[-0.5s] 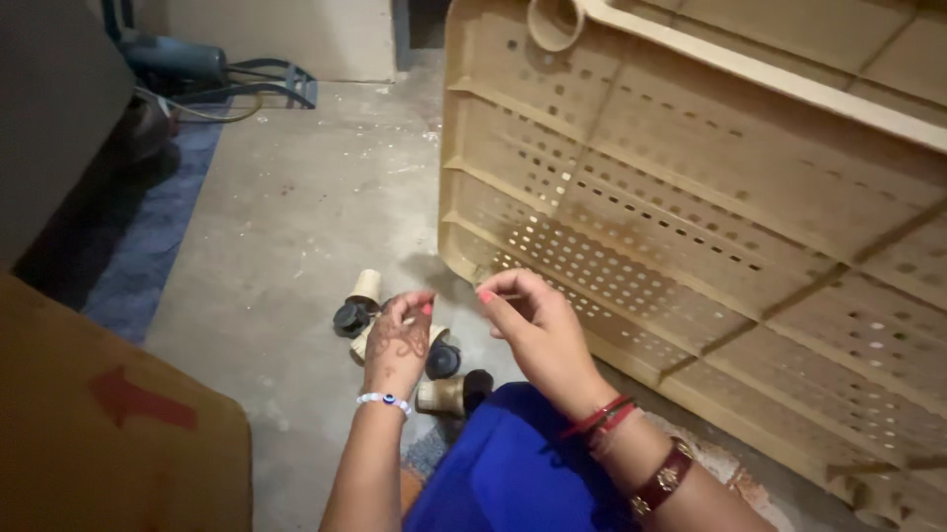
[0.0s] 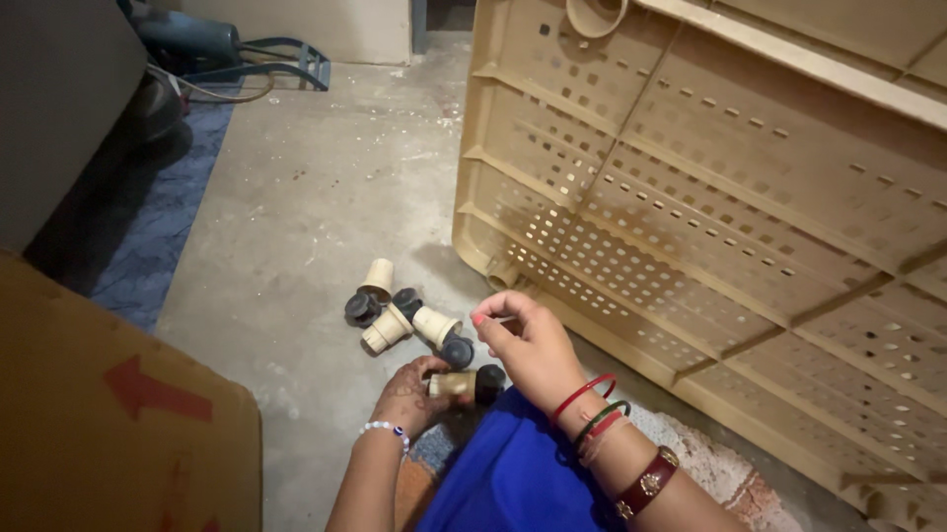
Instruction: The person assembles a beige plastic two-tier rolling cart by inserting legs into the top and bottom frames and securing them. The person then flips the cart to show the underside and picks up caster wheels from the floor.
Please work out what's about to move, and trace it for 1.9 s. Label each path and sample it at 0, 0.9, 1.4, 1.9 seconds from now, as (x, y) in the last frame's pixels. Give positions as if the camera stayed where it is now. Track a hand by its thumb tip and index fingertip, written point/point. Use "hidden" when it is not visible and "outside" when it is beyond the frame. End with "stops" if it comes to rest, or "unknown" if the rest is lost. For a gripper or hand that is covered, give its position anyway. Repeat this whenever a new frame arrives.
black caster wheel with beige socket: (465, 386) (575, 361) outside outside
left hand: (452, 403)/(445, 369) (532, 373)/(517, 325) (884, 470)/(922, 411) outside
right hand: (476, 323)/(476, 322) (668, 343)/(660, 329) (938, 475)/(871, 416) outside

